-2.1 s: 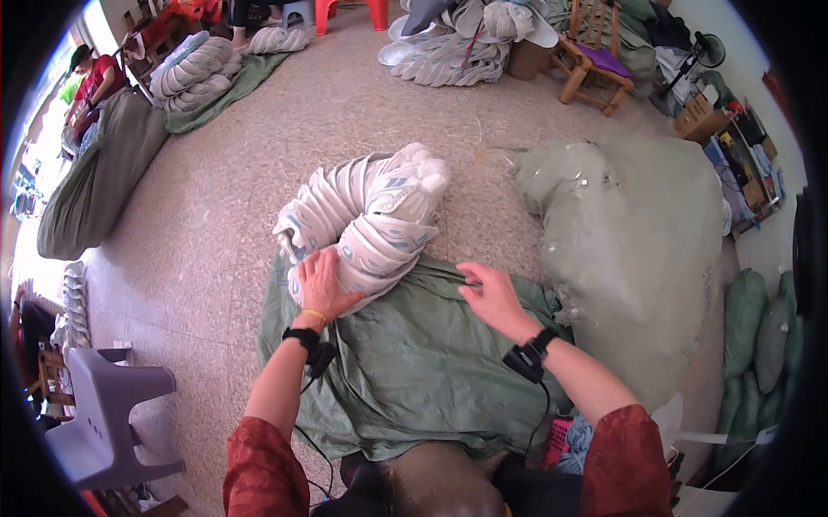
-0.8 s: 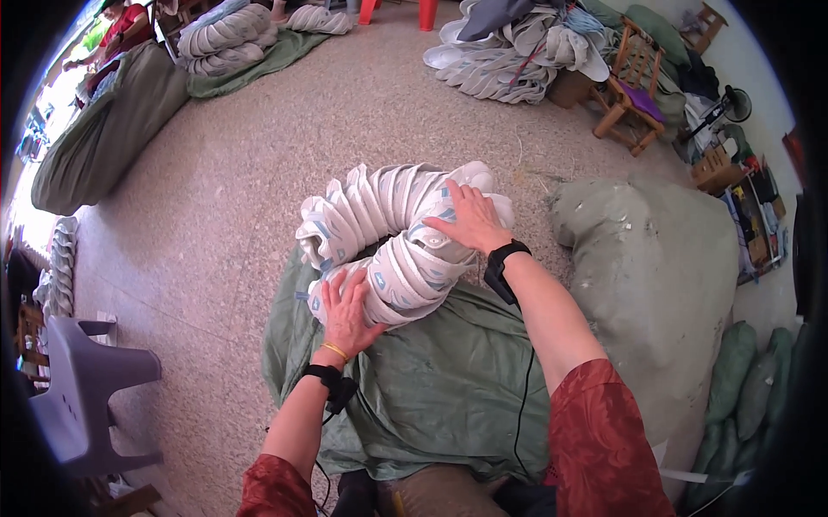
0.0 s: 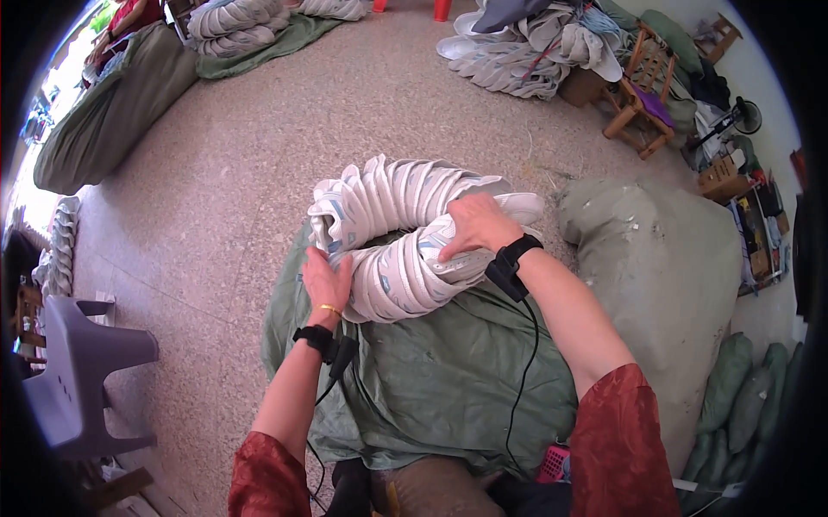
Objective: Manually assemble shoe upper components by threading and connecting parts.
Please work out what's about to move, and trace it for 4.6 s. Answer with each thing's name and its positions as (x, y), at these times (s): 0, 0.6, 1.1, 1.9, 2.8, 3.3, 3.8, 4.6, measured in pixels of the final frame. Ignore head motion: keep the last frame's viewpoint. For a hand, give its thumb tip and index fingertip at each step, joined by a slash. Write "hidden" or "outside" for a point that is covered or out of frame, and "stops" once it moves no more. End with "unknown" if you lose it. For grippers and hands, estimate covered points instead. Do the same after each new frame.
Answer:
long stack of white shoe uppers: (411, 271) (417, 278) (416, 392) (340, 327) (338, 318) (332, 373) (325, 326) (316, 379)
long stack of white shoe uppers: (404, 194) (421, 189) (462, 300) (422, 309) (409, 314) (399, 367) (403, 328) (402, 364)
left hand: (347, 258)/(322, 251) (336, 224)/(317, 205) (391, 278)/(370, 265) (383, 374)/(377, 353) (312, 351)/(303, 330) (295, 406)/(291, 393) (310, 353)/(314, 330) (311, 444)/(311, 427)
right hand: (445, 261)/(463, 222) (454, 267)/(474, 229) (457, 403)/(496, 380) (415, 425)/(414, 405) (455, 331)/(453, 297) (451, 409)/(457, 376) (456, 343)/(451, 313) (449, 406)/(444, 378)

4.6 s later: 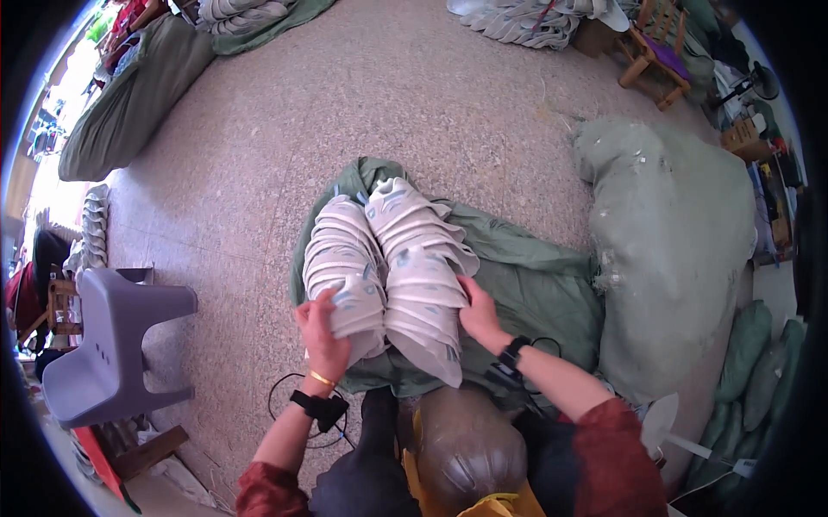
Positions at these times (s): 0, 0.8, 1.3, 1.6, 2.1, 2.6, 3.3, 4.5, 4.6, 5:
long stack of white shoe uppers: (343, 269) (328, 272) (325, 281) (321, 284) (327, 272) (335, 272) (330, 289) (337, 289) stops
white tie string: hidden hidden hidden hidden hidden hidden (365, 339) (375, 340) (378, 342) (381, 348)
left hand: (336, 328)/(336, 304) (330, 332)/(320, 304) (313, 328)/(301, 310) (301, 301)/(293, 286) (300, 286)/(299, 277) (321, 303)/(309, 287) (321, 327)/(308, 307) (369, 350)/(364, 353) (366, 341)/(360, 347) (368, 343)/(368, 356)
right hand: (462, 301)/(457, 275) (441, 300)/(433, 263) (361, 327)/(352, 279) (355, 318)/(331, 284) (354, 315)/(333, 300) (364, 309)/(352, 285) (378, 350)/(374, 339) (387, 353)/(393, 353) (386, 356)/(391, 356) (389, 361)/(388, 350)

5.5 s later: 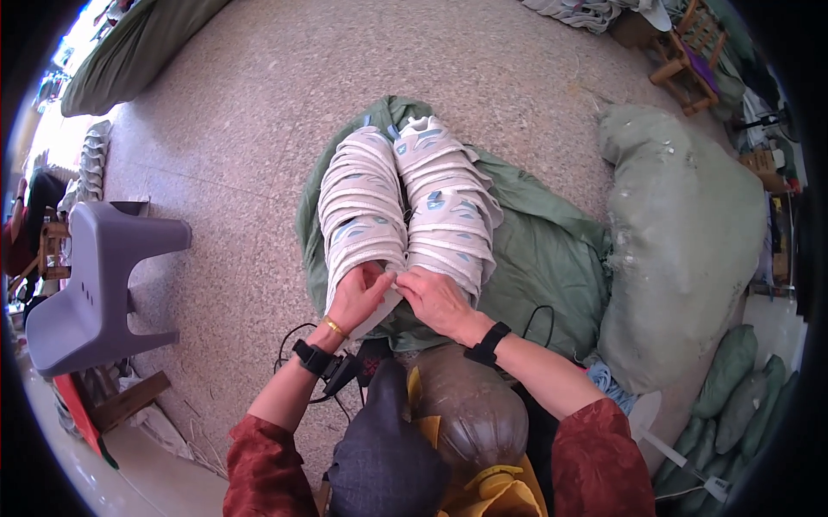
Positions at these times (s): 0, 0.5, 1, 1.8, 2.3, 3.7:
long stack of white shoe uppers: (362, 213) (362, 213) (362, 216) (357, 213) (321, 222) (330, 216)
long stack of white shoe uppers: (446, 204) (446, 204) (446, 204) (446, 204) (446, 204) (437, 184)
white tie string: (395, 279) (414, 288) (439, 349) (402, 285) (419, 329) hidden
left hand: (389, 272)/(383, 280) (391, 242)/(389, 268) (390, 240)/(393, 261) (375, 281)/(366, 280) (342, 316)/(328, 312) (430, 260)/(431, 250)
right hand: (401, 288)/(403, 287) (431, 326)/(432, 322) (488, 442)/(489, 442) (413, 294)/(411, 266) (436, 345)/(431, 331) (452, 224)/(467, 199)

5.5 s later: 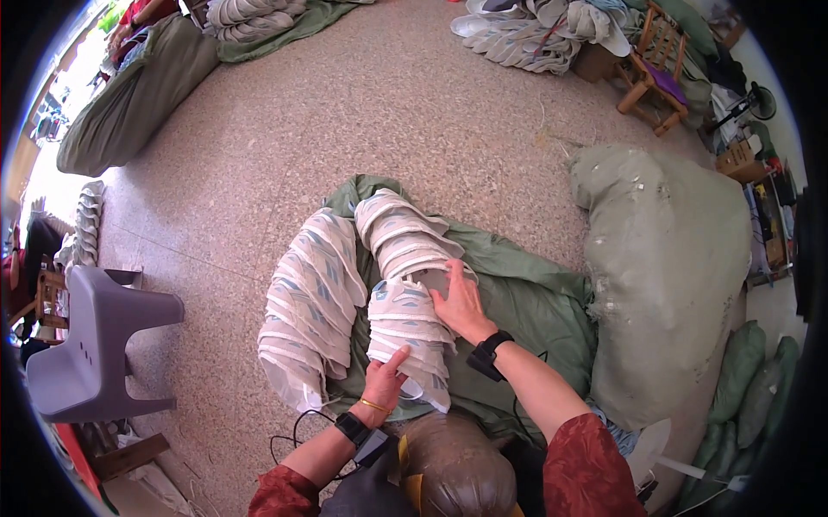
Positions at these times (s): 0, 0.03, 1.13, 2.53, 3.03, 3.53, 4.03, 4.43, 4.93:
short stack of white shoe uppers: (409, 333) (409, 334) (424, 326) (424, 322) (427, 327) (441, 321) (449, 346) (440, 355) (437, 349)
left hand: (404, 348)/(402, 340) (404, 349)/(402, 340) (427, 343)/(424, 337) (406, 305)/(410, 314) (412, 317)/(411, 316) (435, 321)/(431, 316) (442, 356)/(428, 339) (435, 371)/(420, 353) (432, 358)/(415, 341)
right hand: (434, 287)/(448, 260) (434, 286)/(449, 260) (445, 264)/(443, 250) (446, 286)/(435, 261) (460, 274)/(454, 249) (469, 277)/(472, 248) (495, 318)/(497, 284) (489, 324)/(487, 295) (478, 355)/(490, 300)

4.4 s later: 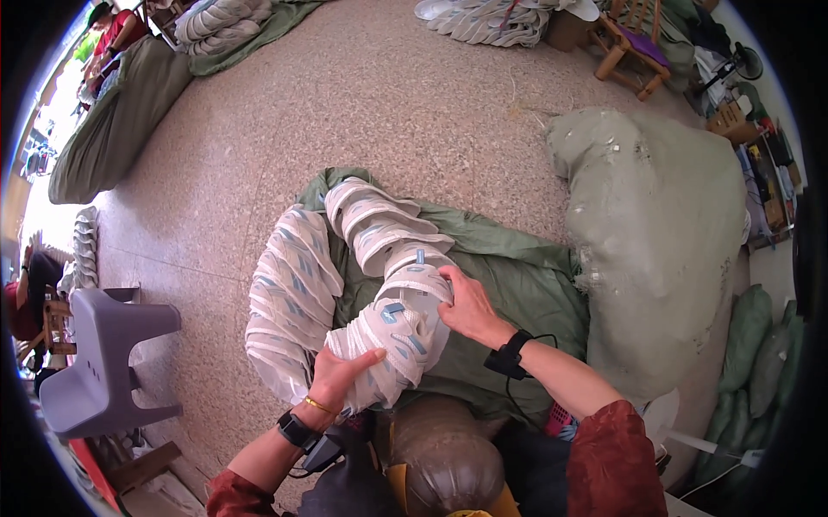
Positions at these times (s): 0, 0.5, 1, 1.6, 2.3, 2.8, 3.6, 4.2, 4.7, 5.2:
short stack of white shoe uppers: (392, 336) (389, 330) (393, 328) (366, 364) (573, 504) outside outside outside outside outside
left hand: (381, 352)/(371, 334) (380, 339)/(367, 323) (401, 382)/(374, 343) unknown
right hand: (445, 302)/(442, 271) (425, 335)/(433, 276) (459, 338)/(464, 322) unknown

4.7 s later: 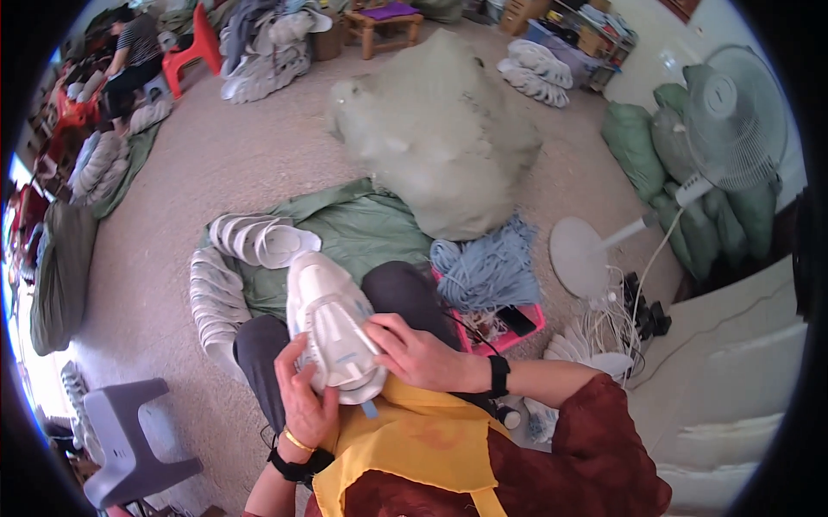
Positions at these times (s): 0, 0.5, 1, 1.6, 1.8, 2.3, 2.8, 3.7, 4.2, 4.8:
light blue shoelace: hidden hidden (467, 287) (448, 277) (402, 286) (322, 466) (362, 286) (379, 301) (352, 339) (313, 339)
left hand: (324, 382)/(315, 366) (329, 374)/(319, 355) (338, 357)/(324, 343) (317, 401)/(295, 375) (300, 418)/(282, 407) (317, 465)/(315, 444) (286, 328)/(300, 359) (212, 345)/(226, 380) (296, 351)/(303, 378) (306, 338)/(301, 353)
right hand: (377, 360)/(368, 326) (467, 303)/(463, 294) (464, 290)/(470, 286) (452, 269)/(453, 275) (401, 279)/(406, 282) (324, 472)/(317, 461) (426, 243)/(426, 241) (541, 237)/(539, 239) (420, 254)/(413, 251) (315, 347)/(314, 349)

